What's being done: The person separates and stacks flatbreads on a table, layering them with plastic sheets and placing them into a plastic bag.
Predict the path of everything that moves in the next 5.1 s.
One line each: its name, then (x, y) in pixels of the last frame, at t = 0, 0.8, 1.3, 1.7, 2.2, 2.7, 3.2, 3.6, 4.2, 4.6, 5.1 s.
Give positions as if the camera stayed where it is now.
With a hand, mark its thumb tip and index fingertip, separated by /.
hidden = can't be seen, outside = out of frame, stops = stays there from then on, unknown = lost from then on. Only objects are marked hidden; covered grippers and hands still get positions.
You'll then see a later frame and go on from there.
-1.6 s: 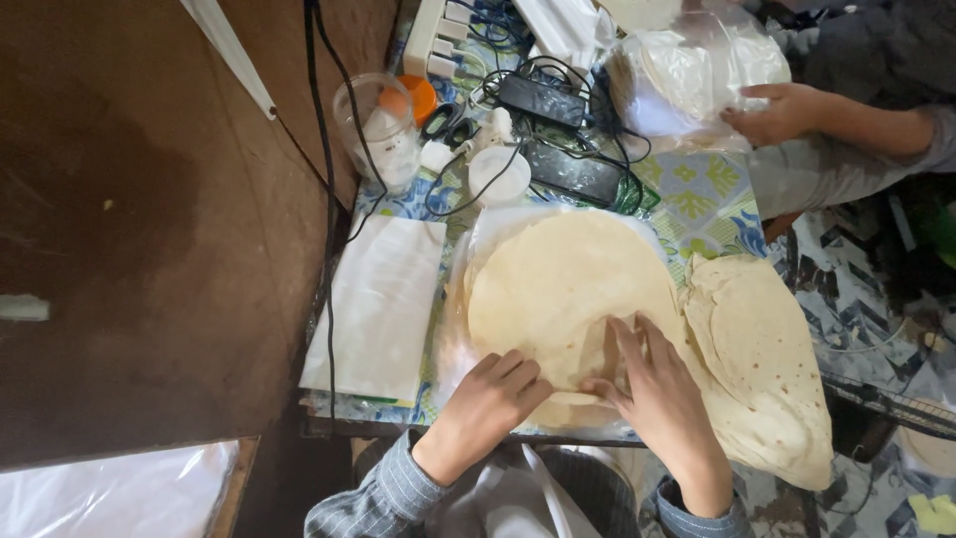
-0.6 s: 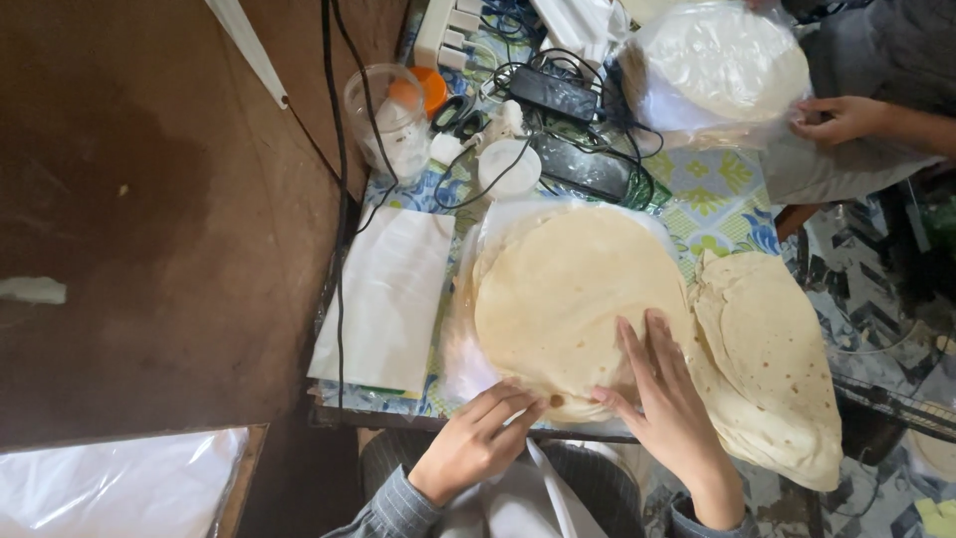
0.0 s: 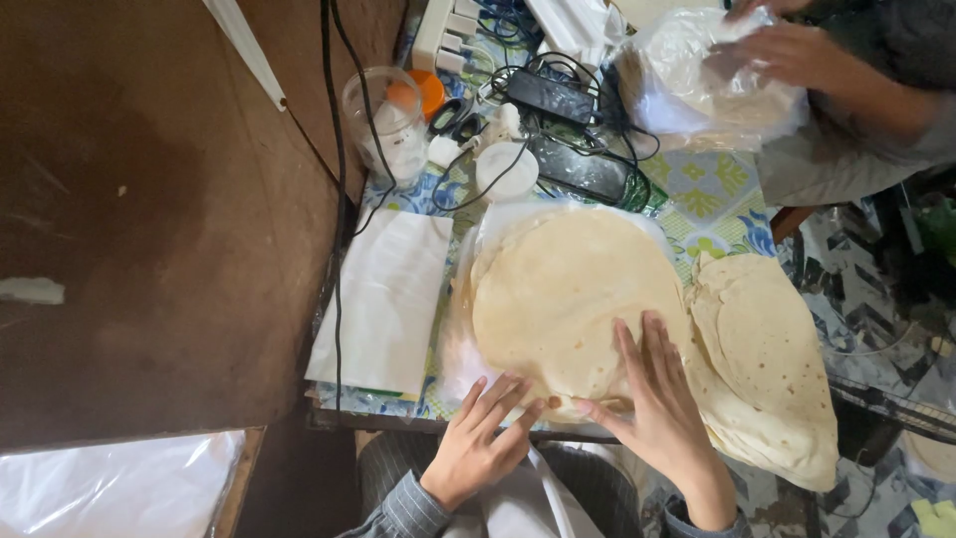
left hand: (520, 433)/(540, 400) (540, 403)/(533, 390) (536, 397)/(546, 344) (557, 396)/(542, 330) (557, 394)/(540, 327) (510, 291)/(494, 260) (506, 281)/(492, 254) (526, 312)/(517, 283) (568, 354)/(529, 289) (557, 351)/(530, 287) (404, 335)/(350, 319)
right hand: (580, 406)/(626, 319) (595, 400)/(615, 325) (584, 413)/(594, 389) (589, 415)/(592, 395) (607, 396)/(595, 382) (606, 392)/(589, 378) (611, 418)/(590, 388) (597, 429)/(584, 394) (583, 393)/(602, 342) (574, 375)/(587, 317) (536, 353)/(550, 297)

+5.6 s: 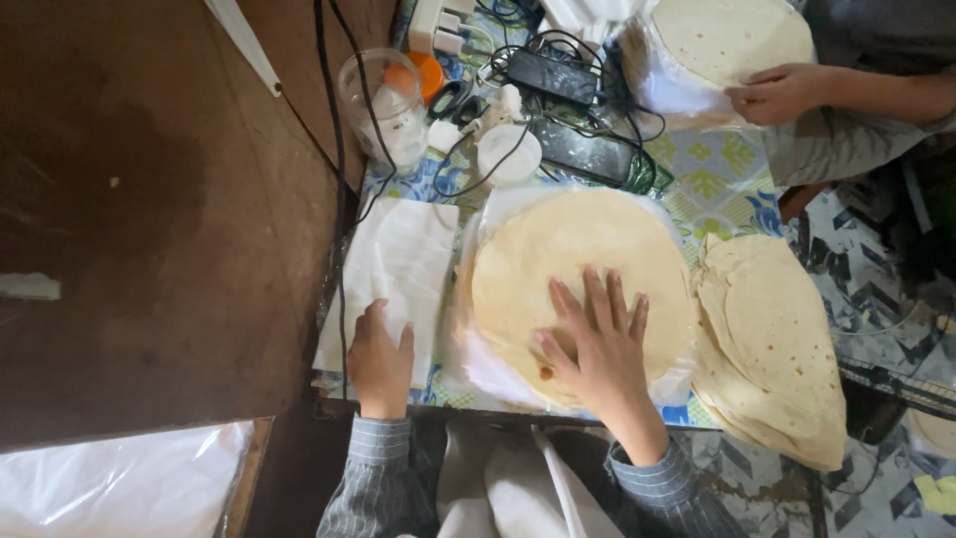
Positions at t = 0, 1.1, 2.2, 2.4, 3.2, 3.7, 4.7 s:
clear plastic sheet: (393, 290) (466, 284) (567, 299) (557, 301) (586, 263) (583, 286) (572, 284)
left hand: (407, 326)/(387, 304) (464, 340)/(446, 289) (510, 327)/(484, 288) (523, 320)/(502, 284) (522, 225)/(501, 200) (505, 281)/(466, 217) (482, 335)/(450, 284)
right hand: (543, 336)/(557, 279) (536, 262)/(519, 269) (641, 308)/(655, 261) (631, 295)/(658, 235) (666, 272)/(680, 231) (663, 298)/(698, 251) (654, 343)/(660, 304)

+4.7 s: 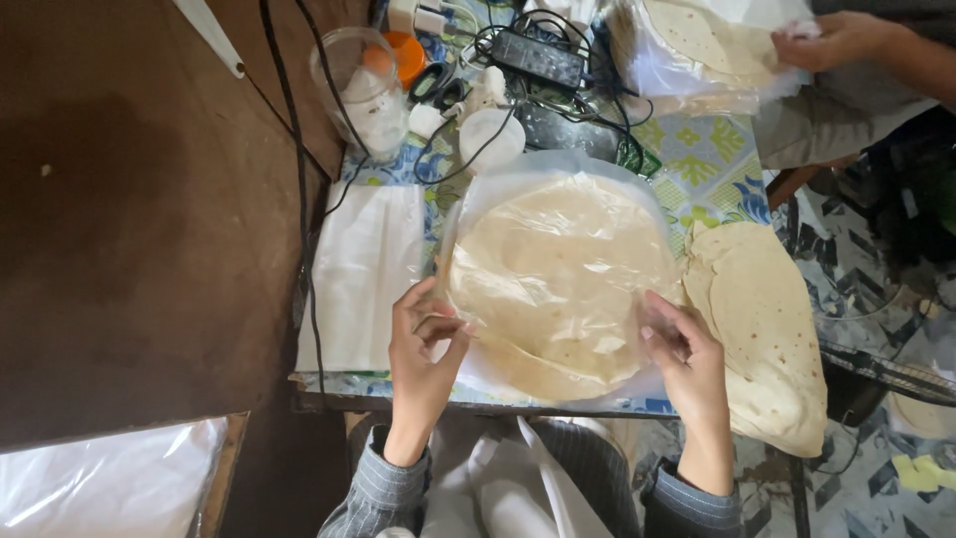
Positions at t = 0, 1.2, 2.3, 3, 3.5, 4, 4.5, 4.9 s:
flatbread with brown spots: (754, 302) (754, 302) (754, 302) (754, 302) (756, 312) (755, 317) (772, 312) (778, 318)
left hand: (468, 331)/(435, 279) (516, 328)/(510, 285) (559, 283)/(498, 255) (596, 306)/(543, 229) (595, 305)/(543, 229) (591, 304)/(542, 227) stops
right hand: (643, 336)/(649, 296) (586, 343)/(594, 285) (552, 373)/(611, 288) (575, 390)/(641, 301) (708, 333)/(720, 310) (760, 334)/(763, 334) (801, 324)/(787, 317) (815, 337)/(784, 320)

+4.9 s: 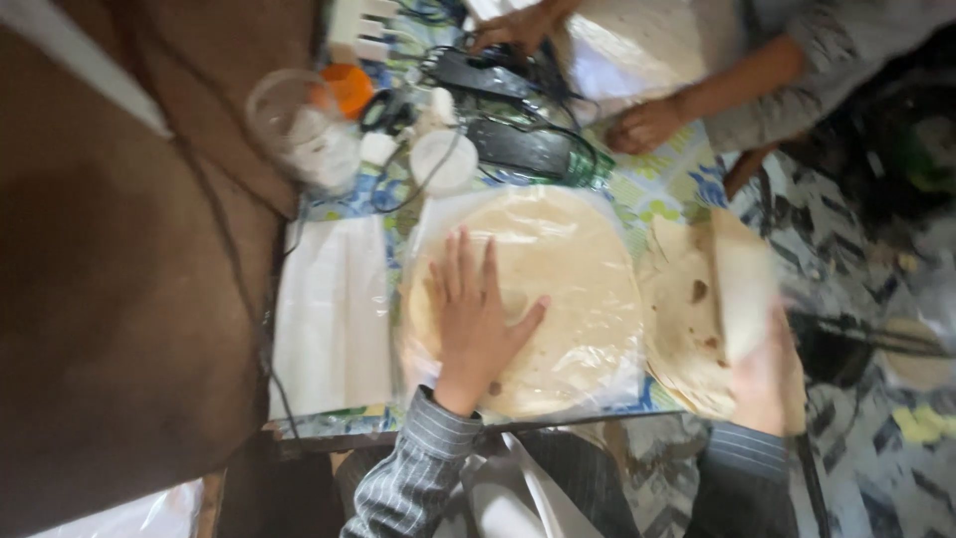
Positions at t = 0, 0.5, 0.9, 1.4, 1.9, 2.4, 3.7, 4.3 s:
flatbread with brown spots: (747, 290) (731, 286) (752, 275) (724, 281) (732, 293) (798, 310) (522, 316) (537, 292)
left hand: (546, 301)/(488, 239) (537, 298)/(484, 242) (538, 297)/(485, 240) (537, 298)/(484, 240) (537, 300)/(483, 243) (543, 304)/(489, 246) (493, 288)/(489, 254) (450, 259)/(439, 234)
right hand: (785, 304)/(755, 290) (692, 281)/(697, 272) (782, 287)/(782, 287) (719, 272)/(729, 266) (751, 269)/(762, 268) (857, 330)/(841, 331) (646, 245)/(636, 247) (609, 248)/(644, 232)

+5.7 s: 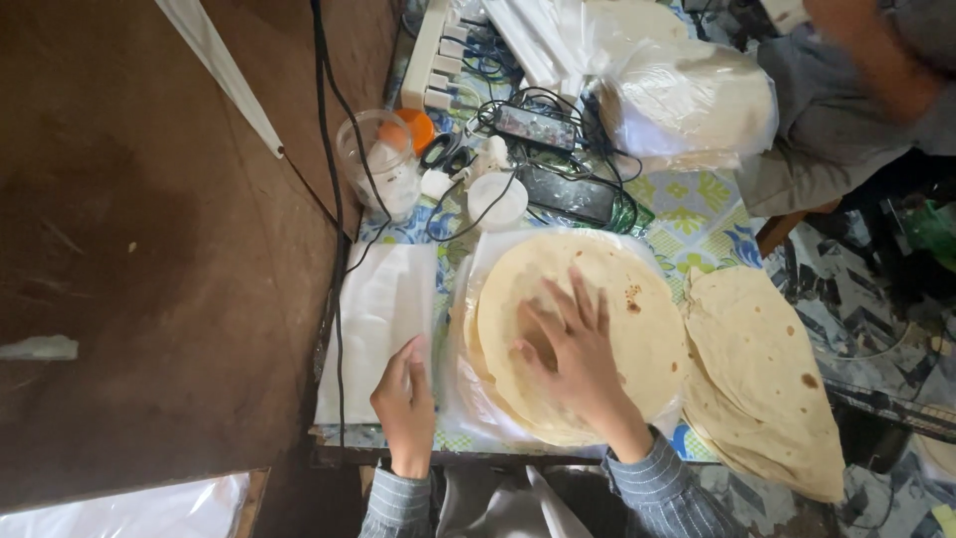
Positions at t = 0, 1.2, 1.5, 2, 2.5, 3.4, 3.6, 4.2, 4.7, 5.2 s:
clear plastic sheet: (381, 332) (554, 356) (589, 325) (592, 321) (591, 324) (569, 332) (571, 332) (568, 337) stops
left hand: (417, 359)/(417, 339) (546, 375)/(553, 371) (493, 319)/(508, 332) (518, 260)/(500, 270) (504, 249)/(499, 266) (479, 344)/(472, 356) (471, 349)/(467, 362) (481, 384)/(464, 381) (574, 317)/(516, 263) (558, 325)/(497, 272)
right hand: (517, 346)/(526, 299) (546, 397)/(543, 358) (667, 334)/(656, 323) (681, 303)/(673, 307) (674, 298)/(679, 279) (665, 378)/(671, 340) (666, 380)/(672, 345) (670, 406)/(668, 368) (579, 317)/(612, 275) (606, 325)/(655, 284)

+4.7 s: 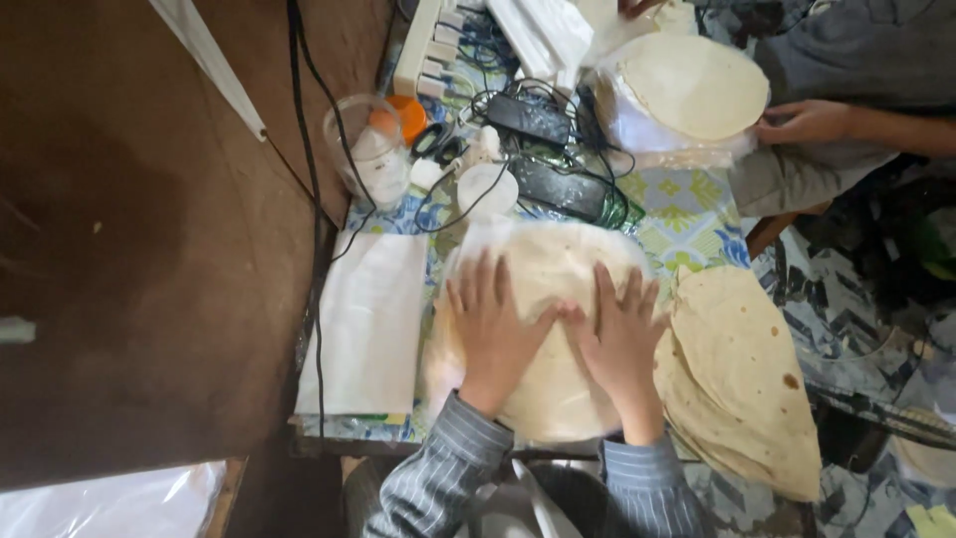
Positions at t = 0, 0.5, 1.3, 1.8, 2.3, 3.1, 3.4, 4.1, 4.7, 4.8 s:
speckled flatbread: (748, 371) (748, 371) (758, 366) (784, 338) (720, 334) (554, 324) (562, 327) (578, 318) stops
left hand: (563, 306)/(507, 252) (547, 315)/(488, 261) (542, 305)/(489, 255) (537, 309)/(485, 260) (542, 311)/(492, 259) (471, 317)/(495, 292) (514, 313)/(486, 262) (469, 284)/(468, 312) (470, 298)/(463, 307) (476, 299)/(465, 311)
right hand: (568, 307)/(601, 266) (594, 315)/(644, 275) (724, 358)/(727, 342) (795, 361)/(791, 356) unknown

